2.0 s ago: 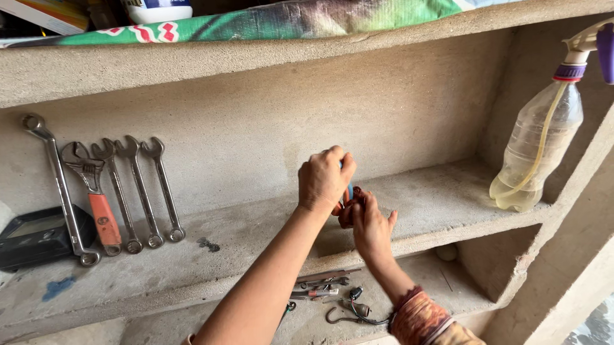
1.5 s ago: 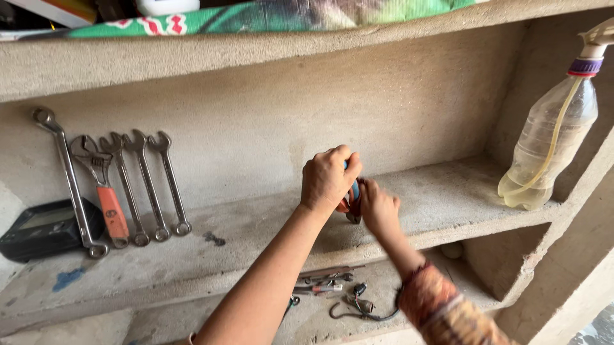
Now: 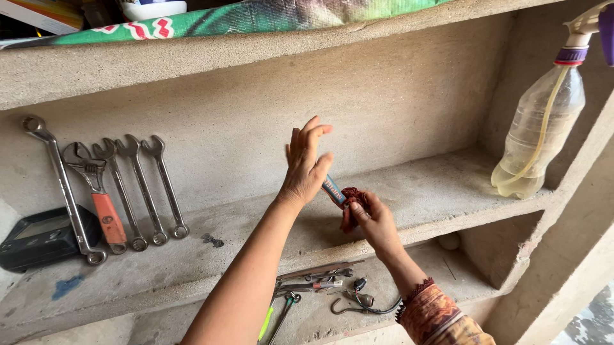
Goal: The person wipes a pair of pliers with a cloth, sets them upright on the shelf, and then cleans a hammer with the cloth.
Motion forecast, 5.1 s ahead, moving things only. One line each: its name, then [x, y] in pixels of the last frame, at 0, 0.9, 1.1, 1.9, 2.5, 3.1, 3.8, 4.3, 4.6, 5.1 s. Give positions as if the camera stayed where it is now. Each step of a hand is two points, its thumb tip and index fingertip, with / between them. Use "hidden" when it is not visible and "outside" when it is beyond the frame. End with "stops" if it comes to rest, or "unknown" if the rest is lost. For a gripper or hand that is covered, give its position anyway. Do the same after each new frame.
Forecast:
orange and blue pliers: [336, 194] [339, 194] [341, 192] [352, 194] [357, 194] [356, 190] [353, 176] [350, 199] [343, 192] [351, 196]
dark red cloth: [350, 209] [364, 213] [376, 207] [359, 210] [360, 211] [379, 177] [359, 200] [359, 227] [360, 224] [365, 218]
left hand: [329, 157]/[328, 133] [320, 148]/[328, 144] [326, 145]/[331, 136] [343, 150]/[355, 154] [353, 147]/[363, 152] [356, 135]/[360, 128] [350, 138]/[362, 138] [371, 141]/[379, 130] [356, 148]/[369, 145] [366, 148]/[373, 140]
right hand: [353, 203]/[348, 198] [366, 213]/[369, 198] [379, 207]/[388, 186] [369, 198]/[368, 194] [368, 205]/[371, 198] [386, 173]/[387, 155] [348, 188]/[360, 181] [355, 166]/[362, 168] [349, 177]/[355, 176] [360, 189]/[361, 182]

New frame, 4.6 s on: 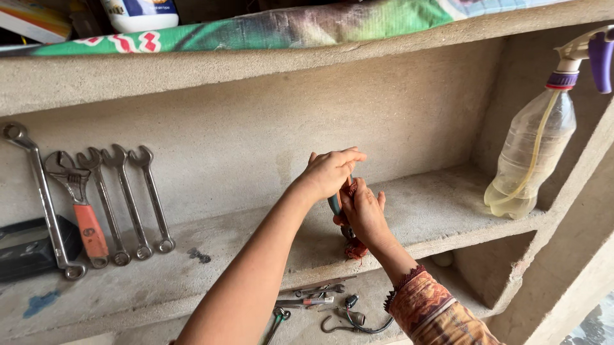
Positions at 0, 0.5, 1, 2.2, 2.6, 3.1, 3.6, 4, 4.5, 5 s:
orange and blue pliers: [338, 206] [345, 211] [352, 207] [388, 179] [372, 183] [366, 191] [377, 179] [360, 193] [364, 191] [370, 184]
dark red cloth: [354, 240] [360, 233] [442, 180] [345, 231] [342, 243] [393, 191] [386, 189] [381, 187] [385, 210] [384, 202]
left hand: [352, 162]/[365, 159] [362, 163]/[368, 155] [362, 155]/[346, 163] [354, 159]/[361, 159] [344, 156]/[350, 153] [359, 152]/[360, 154] [357, 151]/[362, 156] [353, 152]/[357, 156] [353, 151]/[357, 161] [357, 152]/[360, 161]
right hand: [344, 191]/[350, 190] [355, 203]/[356, 197] [465, 147]/[464, 127] [353, 189]/[349, 188] [347, 211]/[346, 197] [387, 157]/[374, 149] [379, 207]/[356, 195] [383, 185]/[366, 168] [377, 214]/[357, 183] [387, 187]/[371, 168]

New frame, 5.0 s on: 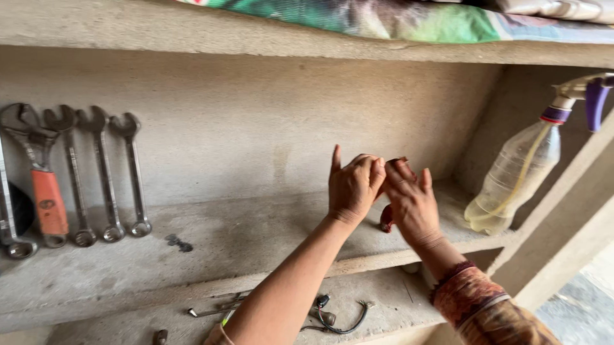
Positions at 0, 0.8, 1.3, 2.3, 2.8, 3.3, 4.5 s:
orange and blue pliers: [382, 193] [393, 183] [389, 187] [386, 194] [387, 197] [362, 211] [355, 210]
dark red cloth: [389, 213] hidden hidden hidden hidden [388, 242] [374, 186]
left hand: [380, 159]/[378, 168] [384, 159]/[384, 166] [380, 160]/[382, 167] [382, 158]/[383, 166] [381, 159]/[379, 172] [367, 154]/[369, 170] [357, 156]/[355, 179]
right hand: [394, 198]/[381, 176] [378, 222]/[367, 200] [377, 228]/[363, 208] [380, 224]/[359, 207] [377, 223]/[358, 211] [389, 240]/[384, 223] [377, 168]/[372, 168]

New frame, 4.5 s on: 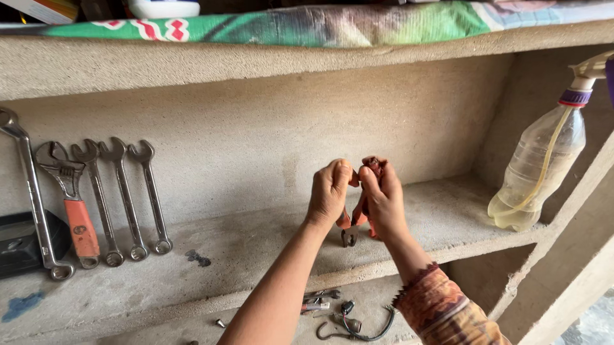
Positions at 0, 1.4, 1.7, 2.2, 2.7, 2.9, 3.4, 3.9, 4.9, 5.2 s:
orange and blue pliers: [352, 213] [355, 220] [357, 214] [357, 194] [312, 208] [293, 214] [302, 225] [304, 238] [267, 234] [304, 249]
dark red cloth: [369, 187] [370, 201] [369, 203] [357, 221] [340, 224] [337, 231] [344, 235] [322, 242] [372, 267] [332, 243]
left hand: [347, 159]/[348, 181] [361, 162]/[378, 163] [359, 160]/[377, 170] [345, 162]/[362, 166] [282, 175]/[298, 174] [245, 178]/[257, 174] [307, 258]/[312, 198] [297, 259]/[295, 218] [265, 250]/[263, 218] [297, 244]/[315, 252]
right hand: [369, 168]/[366, 169] [365, 172]/[364, 166] [363, 180]/[366, 171] [349, 211]/[349, 206] [328, 236]/[336, 217] [325, 243]/[330, 232] [341, 228]/[338, 236] [326, 248]/[319, 222] [349, 249]/[335, 239] [335, 225]/[333, 201]

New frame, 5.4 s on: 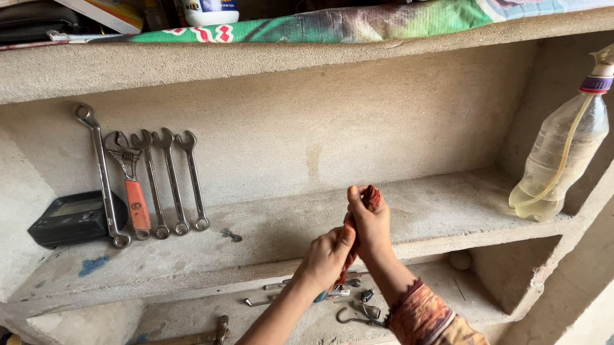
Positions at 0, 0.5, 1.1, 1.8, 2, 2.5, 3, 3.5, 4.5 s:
orange and blue pliers: [347, 251] [349, 241] [353, 251] [310, 223] [302, 225] [258, 219] [237, 191] [227, 187] [226, 184]
dark red cloth: [367, 203] [361, 198] [379, 218] [356, 215] stops
left hand: [344, 230]/[348, 254] [338, 218]/[347, 245] [335, 232]/[370, 245] [286, 209]/[322, 202] [278, 212]/[312, 200] [236, 210]/[277, 196] [211, 222]/[207, 194] [188, 221]/[175, 197] [187, 220]/[181, 197]
right hand: [351, 190]/[353, 189] [341, 195]/[377, 172] [377, 144]/[382, 150] [334, 222]/[330, 211] [319, 234]/[315, 231] [269, 240]/[276, 230] [247, 207]/[257, 199] [240, 200]/[246, 193] [240, 197]/[247, 190]

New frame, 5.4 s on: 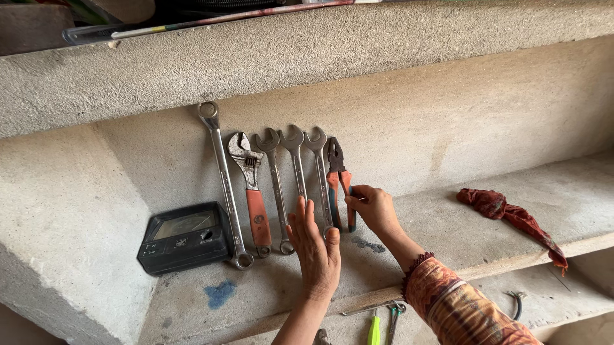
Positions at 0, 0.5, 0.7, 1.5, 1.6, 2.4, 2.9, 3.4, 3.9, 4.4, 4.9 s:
left hand: [334, 229]/[310, 202] [336, 230]/[311, 202] [347, 236]/[323, 204] [382, 253]/[362, 215] [383, 252]/[363, 213] [365, 248]/[333, 220] [365, 247]/[332, 220] [368, 247]/[338, 218] [368, 249]/[339, 220] [373, 256]/[345, 225] outside/[399, 323]
right hand: [349, 199]/[353, 192] [352, 204]/[358, 189] [365, 229]/[373, 202] [377, 247]/[385, 212] [377, 249]/[384, 212] [381, 258]/[379, 219] [376, 260]/[377, 216] [377, 257]/[379, 214] [375, 257]/[381, 215] [387, 251]/[399, 214] outside/[438, 337]

